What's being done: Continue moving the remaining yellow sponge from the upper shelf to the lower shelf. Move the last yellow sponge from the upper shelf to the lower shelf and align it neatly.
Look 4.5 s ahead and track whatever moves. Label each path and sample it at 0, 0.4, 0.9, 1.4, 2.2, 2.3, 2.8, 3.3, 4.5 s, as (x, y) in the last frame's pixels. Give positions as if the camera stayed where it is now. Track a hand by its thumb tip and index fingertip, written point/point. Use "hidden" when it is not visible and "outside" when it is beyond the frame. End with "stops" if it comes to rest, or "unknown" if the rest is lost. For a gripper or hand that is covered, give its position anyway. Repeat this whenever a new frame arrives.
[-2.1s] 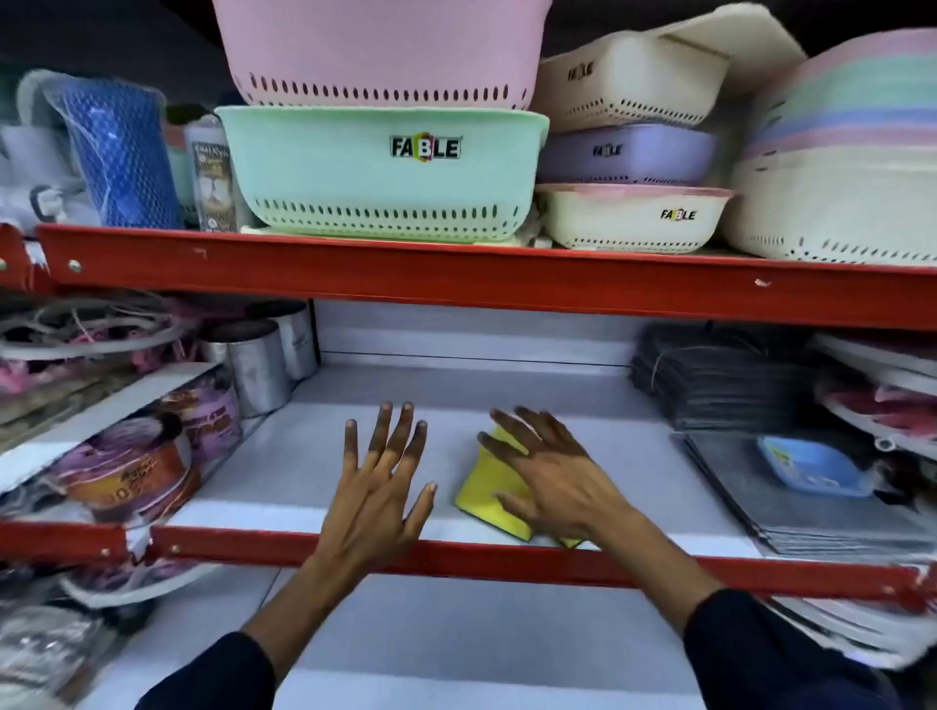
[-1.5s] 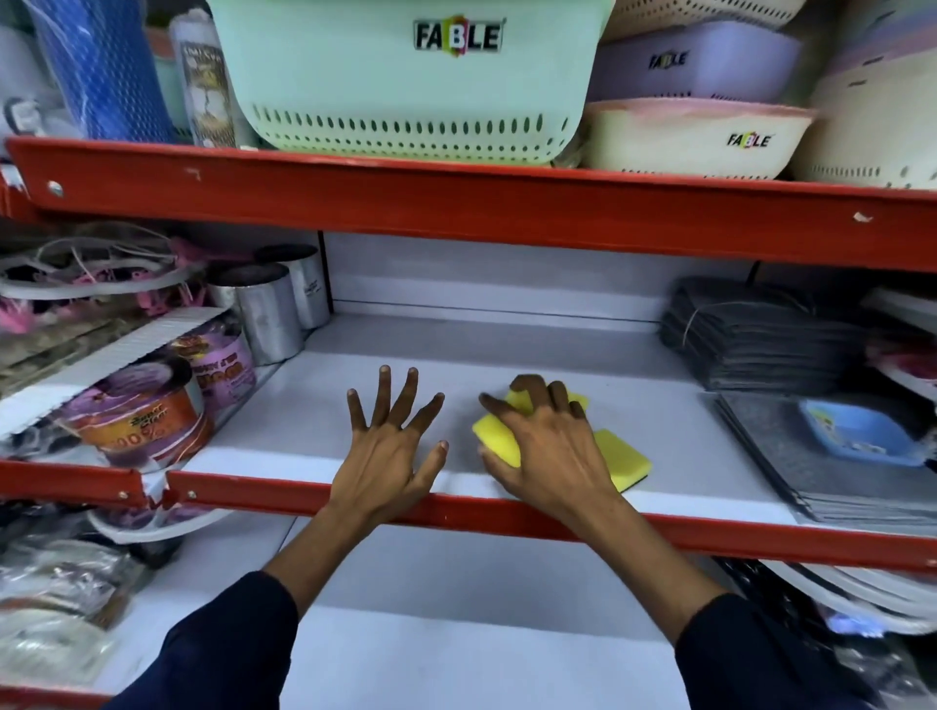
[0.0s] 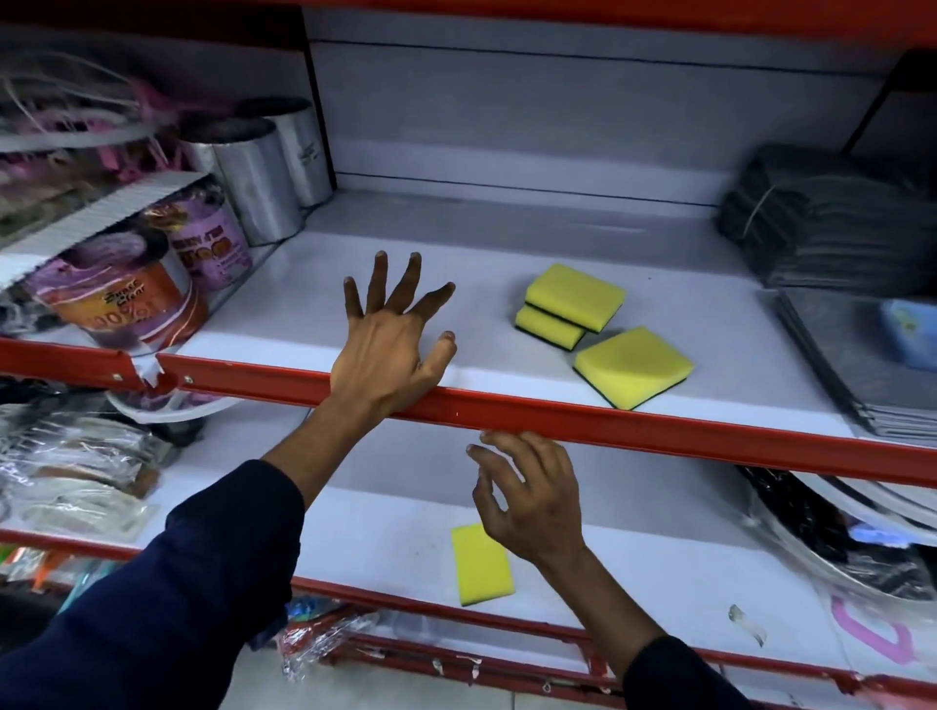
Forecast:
yellow sponge: (632, 366) (632, 366) (634, 336) (599, 447) (524, 565) (521, 564) (532, 566) stops
yellow sponge: (575, 296) (575, 296) (575, 296) (575, 296) (575, 296) (575, 296) (575, 296) (563, 288) (615, 527)
left hand: (448, 334)/(446, 283) (449, 337)/(449, 285) (452, 331)/(452, 277) (452, 328)/(451, 275) (450, 332)/(450, 281) (450, 333)/(450, 282) (450, 339)/(450, 286) (455, 337)/(456, 282) (549, 368)/(540, 316)
right hand: (489, 464)/(477, 441) (556, 347)/(592, 291) (585, 347)/(634, 282) (575, 494)/(559, 410) (509, 604)/(509, 523) (498, 601)/(505, 519) (517, 427)/(533, 362) (540, 303)/(557, 242) (583, 524)/(614, 495)

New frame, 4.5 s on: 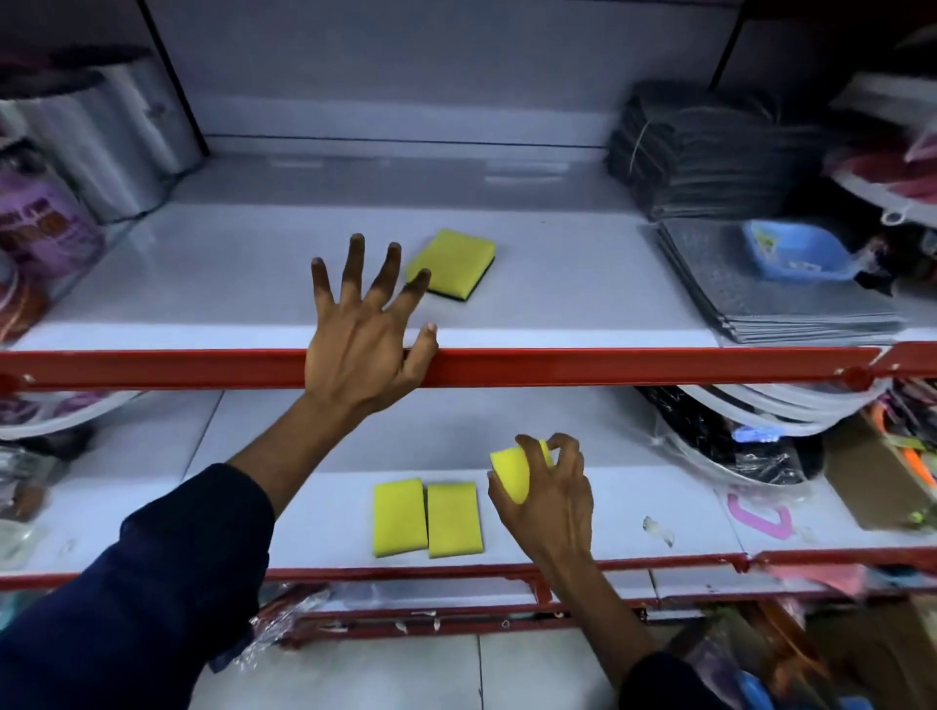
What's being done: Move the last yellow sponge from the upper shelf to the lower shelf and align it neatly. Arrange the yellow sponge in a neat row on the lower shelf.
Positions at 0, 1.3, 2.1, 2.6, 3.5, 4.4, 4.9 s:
yellow sponge: (520, 470) (515, 524) (515, 524) (515, 524) (515, 524) (516, 532) (513, 533)
yellow sponge: (452, 263) (452, 263) (553, 294) (570, 485) (563, 511) (557, 529) (556, 529)
left hand: (430, 324)/(419, 273) (434, 337)/(397, 264) (425, 324)/(392, 258) (432, 329)/(401, 267) (517, 485)/(503, 414) (514, 551)/(515, 505) (504, 538)/(504, 496)
right hand: (492, 473)/(519, 441) (450, 263)/(482, 200) (532, 353)/(546, 226) (568, 529)/(554, 445) (568, 499)/(559, 464) (558, 546)/(548, 512) (554, 543)/(545, 507)

